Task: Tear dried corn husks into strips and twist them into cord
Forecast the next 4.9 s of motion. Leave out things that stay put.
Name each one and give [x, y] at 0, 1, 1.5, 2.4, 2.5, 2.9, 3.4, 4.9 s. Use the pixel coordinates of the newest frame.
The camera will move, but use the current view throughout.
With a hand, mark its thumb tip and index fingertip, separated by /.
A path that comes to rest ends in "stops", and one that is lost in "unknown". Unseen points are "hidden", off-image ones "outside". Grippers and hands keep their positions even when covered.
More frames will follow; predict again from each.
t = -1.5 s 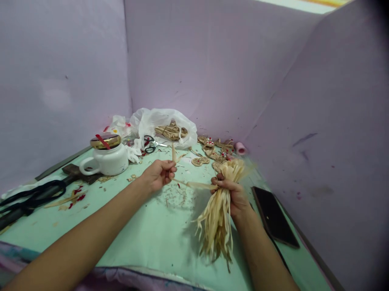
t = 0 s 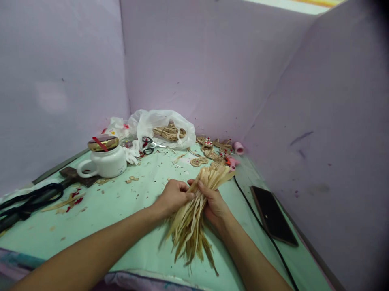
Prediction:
bundle of dried corn husk strips: [196, 210] [193, 209] [196, 209] [203, 197] [200, 196] [206, 198] [208, 196] [178, 139]
left hand: [197, 196]/[192, 198] [199, 191]/[194, 197] [199, 190]/[194, 197] [209, 198]/[197, 171] [211, 207]/[202, 177] [204, 213]/[204, 210] [210, 210]/[202, 209] [200, 148]/[197, 156]
right hand: [198, 183]/[197, 180] [218, 174]/[192, 180] [200, 178]/[201, 184] [203, 179]/[201, 178] [201, 179]/[202, 177] [210, 166]/[216, 178] [223, 164]/[219, 175] [209, 159]/[196, 168]

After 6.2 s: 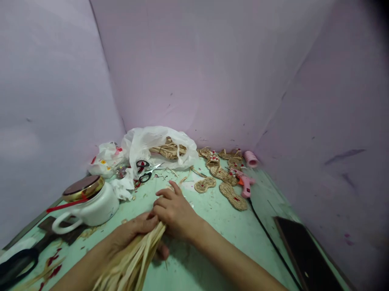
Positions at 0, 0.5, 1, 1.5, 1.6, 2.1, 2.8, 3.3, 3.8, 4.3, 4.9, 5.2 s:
bundle of dried corn husk strips: [137, 259] [136, 224] [135, 215] [134, 212] [134, 212] [127, 211] [119, 211] [124, 209] stops
left hand: [157, 214]/[163, 221] [152, 212]/[151, 207] [146, 197]/[139, 178] [193, 256]/[204, 241] [211, 287]/[228, 277] [171, 209]/[166, 192] [164, 209]/[158, 190] [174, 214]/[168, 197] outside/[190, 258] [168, 194]/[170, 190] [191, 182]/[194, 186] [191, 183]/[195, 188]
right hand: [156, 217]/[155, 216] [199, 198]/[197, 184] [196, 205]/[197, 202] [219, 202]/[217, 216] [220, 201]/[218, 214] [220, 201]/[217, 214] [222, 200]/[218, 213] [223, 200]/[218, 212] [221, 201]/[217, 214] [219, 202]/[215, 211] [199, 179]/[201, 178] [198, 179]/[201, 181]

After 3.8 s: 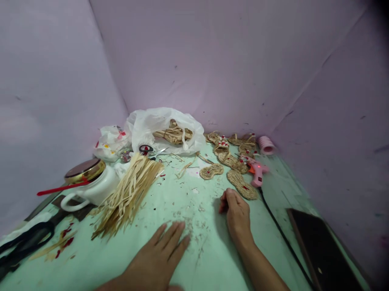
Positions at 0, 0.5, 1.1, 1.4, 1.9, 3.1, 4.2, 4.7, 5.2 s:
left hand: [182, 280]/[192, 241] [171, 180]/[172, 176] [195, 168]/[198, 172] [195, 169]/[199, 174] [191, 170]/[193, 176] [194, 170]/[195, 177] [199, 166]/[199, 174] [193, 174]/[198, 177] [195, 174]/[195, 178]
right hand: [228, 189]/[222, 201] [225, 190]/[221, 199] [204, 165]/[206, 164] [203, 166]/[206, 167] [201, 167]/[204, 169] [199, 167]/[196, 174] [206, 165]/[206, 171] [202, 167]/[204, 174] [203, 170]/[202, 173]

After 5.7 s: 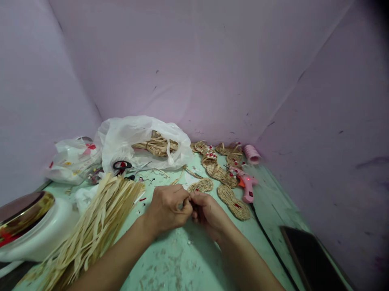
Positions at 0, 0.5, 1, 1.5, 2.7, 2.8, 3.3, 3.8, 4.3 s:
left hand: [185, 200]/[185, 205] [180, 188]/[179, 196] [184, 195]/[186, 203] [164, 173]/[163, 185] [178, 188]/[178, 196] [175, 182]/[175, 190] [179, 178]/[179, 184] [180, 183]/[182, 186] [180, 182]/[181, 184]
right hand: [189, 197]/[190, 203] [192, 193]/[192, 196] [188, 191]/[189, 200] [191, 192]/[195, 207] [181, 185]/[181, 185] [181, 186]/[182, 184] [183, 186]/[182, 181] [188, 186]/[184, 183] [183, 180]/[183, 182]

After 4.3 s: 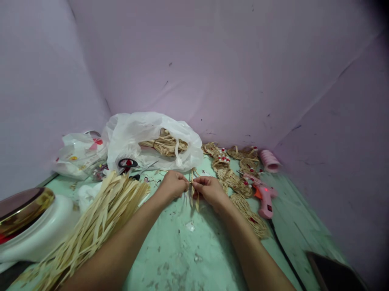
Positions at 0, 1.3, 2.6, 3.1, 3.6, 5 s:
long narrow corn husk strip: hidden hidden [137, 222] [163, 215] [168, 215] [177, 223]
left hand: [188, 186]/[189, 188] [166, 185]/[167, 185] [159, 181]/[160, 184] [185, 187]/[186, 189] [189, 185]/[189, 188] [189, 183]/[186, 185]

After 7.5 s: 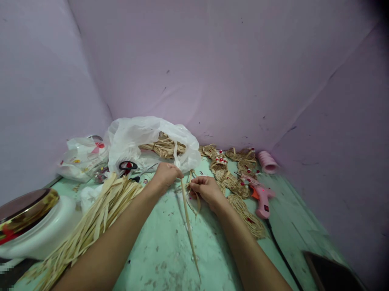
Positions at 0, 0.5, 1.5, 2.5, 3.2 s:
long narrow corn husk strip: [188, 225] [167, 227] stops
left hand: [183, 177]/[183, 177] [188, 186]/[185, 188] stops

